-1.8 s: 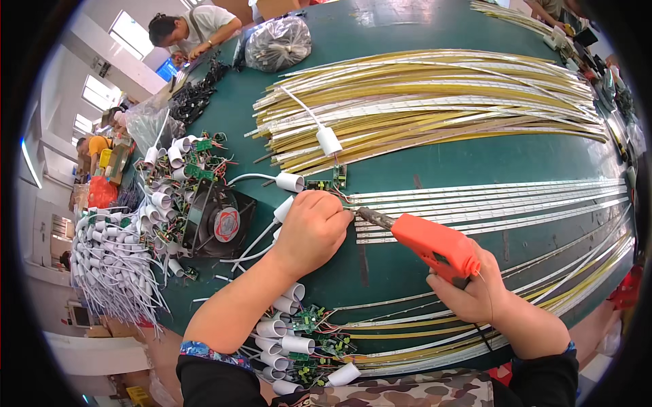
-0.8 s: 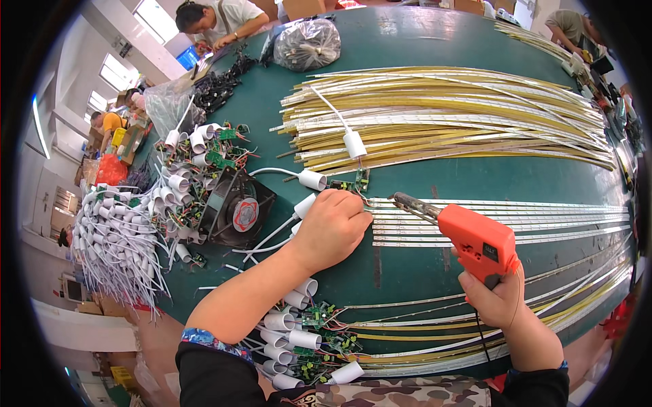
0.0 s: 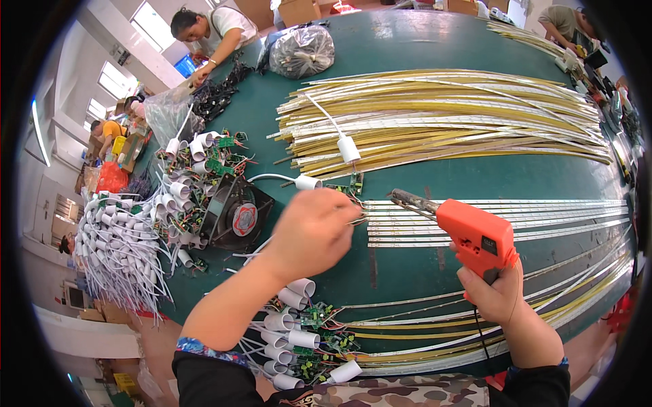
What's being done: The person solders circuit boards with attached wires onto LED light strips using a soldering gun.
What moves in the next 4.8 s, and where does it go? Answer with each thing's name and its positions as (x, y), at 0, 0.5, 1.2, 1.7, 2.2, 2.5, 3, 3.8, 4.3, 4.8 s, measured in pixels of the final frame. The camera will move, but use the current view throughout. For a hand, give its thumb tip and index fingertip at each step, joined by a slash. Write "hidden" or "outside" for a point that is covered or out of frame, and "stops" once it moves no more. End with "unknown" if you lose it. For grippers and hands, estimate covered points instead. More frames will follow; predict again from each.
orange soldering gun: (473, 231) (488, 219) (491, 212) (485, 215) (488, 225) (466, 256) (467, 263) (439, 303) (505, 218) (507, 206)
circuit board with white socket and cable: (186, 258) (186, 258) (183, 264) (197, 273) (352, 318) (410, 305) (412, 309) (409, 327) (387, 325) (352, 295)
right hand: (465, 273)/(466, 229) (473, 265)/(475, 227) (478, 256)/(486, 216) (473, 259)/(482, 215) (443, 286)/(461, 223) (446, 277)/(501, 234) (470, 281)/(445, 239) (437, 305)/(440, 269) (456, 281)/(462, 242) (462, 263)/(469, 235)

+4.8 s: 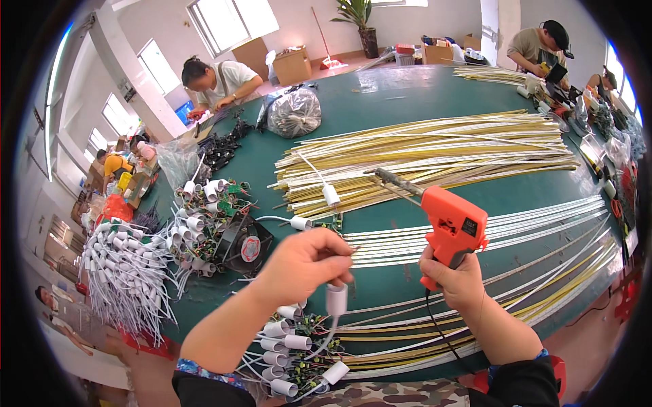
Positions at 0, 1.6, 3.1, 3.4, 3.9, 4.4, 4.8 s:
orange soldering gun: (451, 219) (415, 267) (419, 261) stops
right hand: (420, 266)/(424, 246) (416, 295)/(410, 274) (418, 292)/(412, 264) stops

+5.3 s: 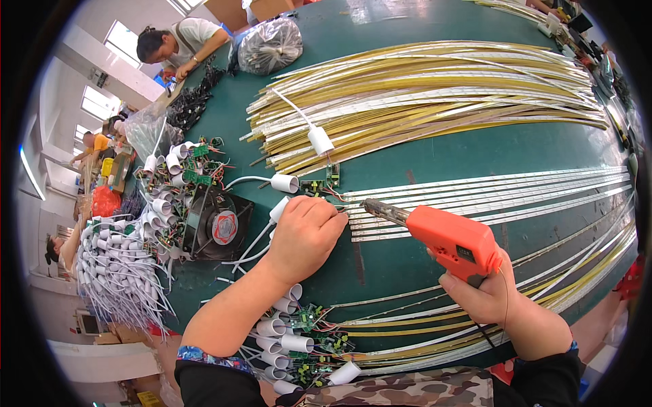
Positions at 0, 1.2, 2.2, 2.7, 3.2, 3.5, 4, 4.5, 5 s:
orange soldering gun: (449, 236) (441, 239) (443, 238) (434, 244) (434, 246) (446, 240) (446, 238) (449, 235) (450, 231)
right hand: (449, 279)/(440, 243) (436, 283)/(435, 238) (438, 282)/(441, 232) (431, 286)/(431, 239) (432, 287)/(431, 242) (439, 285)/(436, 242) (443, 281)/(442, 240) (443, 280)/(446, 237) (448, 279)/(448, 229)

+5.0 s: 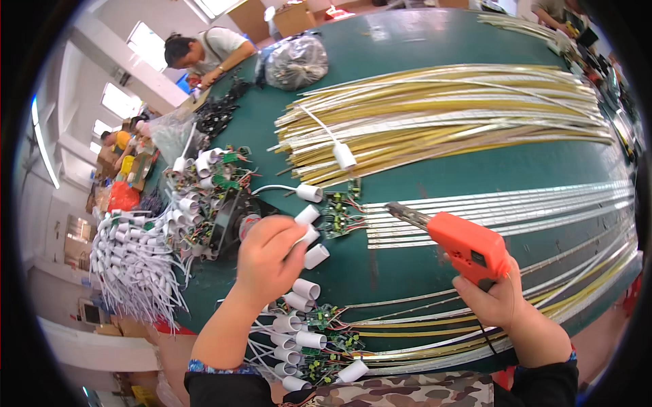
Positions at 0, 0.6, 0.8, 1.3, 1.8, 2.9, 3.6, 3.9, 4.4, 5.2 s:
orange soldering gun: (465, 242) (502, 221) (502, 218) (526, 212) (458, 281) (480, 249) (483, 217) (481, 218) (512, 206) (538, 215)
circuit board with white socket and cable: hidden hidden (179, 217) (128, 248) (389, 331) (420, 326) (412, 323) (410, 324) (385, 325) hidden
left hand: (302, 246)/(308, 235) (177, 245)/(167, 222) (181, 241)/(186, 218) (139, 255)/(123, 211) (407, 265)/(430, 266) (427, 258)/(439, 263) (434, 272)/(433, 271) (437, 281)/(433, 262) (414, 278)/(408, 265) (364, 252)/(367, 244)
right hand: (460, 286)/(463, 241) (494, 256)/(500, 220) (494, 253)/(499, 217) (512, 245)/(504, 225) (446, 289)/(451, 226) (450, 278)/(496, 218) (449, 268)/(455, 242) (447, 267)/(455, 244) (472, 249)/(478, 237) (497, 256)/(504, 233)

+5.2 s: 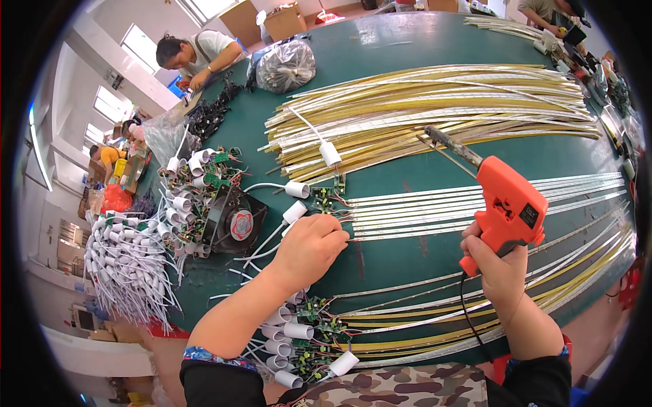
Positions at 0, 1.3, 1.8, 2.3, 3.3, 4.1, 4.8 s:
orange soldering gun: (508, 198) (479, 216) (434, 245) (430, 247) (424, 251) (432, 246) (433, 245)
right hand: (470, 241)/(476, 218) (453, 263)/(452, 235) (435, 282)/(428, 256) (431, 280)/(425, 260) (423, 289)/(422, 247) (429, 285)/(430, 241) (430, 283)/(431, 239)

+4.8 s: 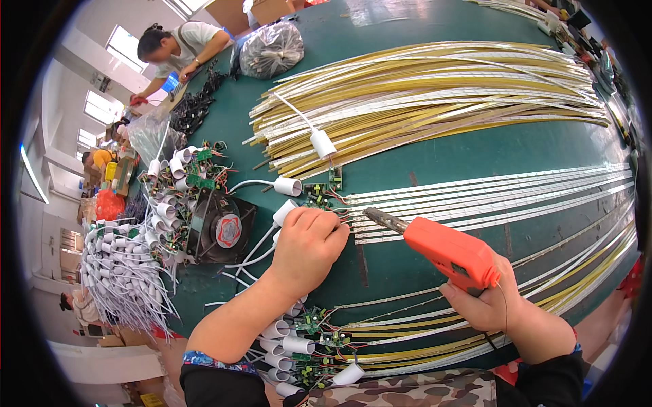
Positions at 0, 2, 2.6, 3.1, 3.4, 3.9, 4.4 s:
orange soldering gun: (448, 249) (431, 253) (444, 246) (451, 244) (451, 244) (453, 243) (445, 248)
right hand: (444, 292)/(446, 243) (433, 292)/(431, 247) (439, 287)/(443, 241) (446, 290)/(449, 241) (447, 290)/(451, 241) (448, 288)/(452, 238) (440, 289)/(444, 242)

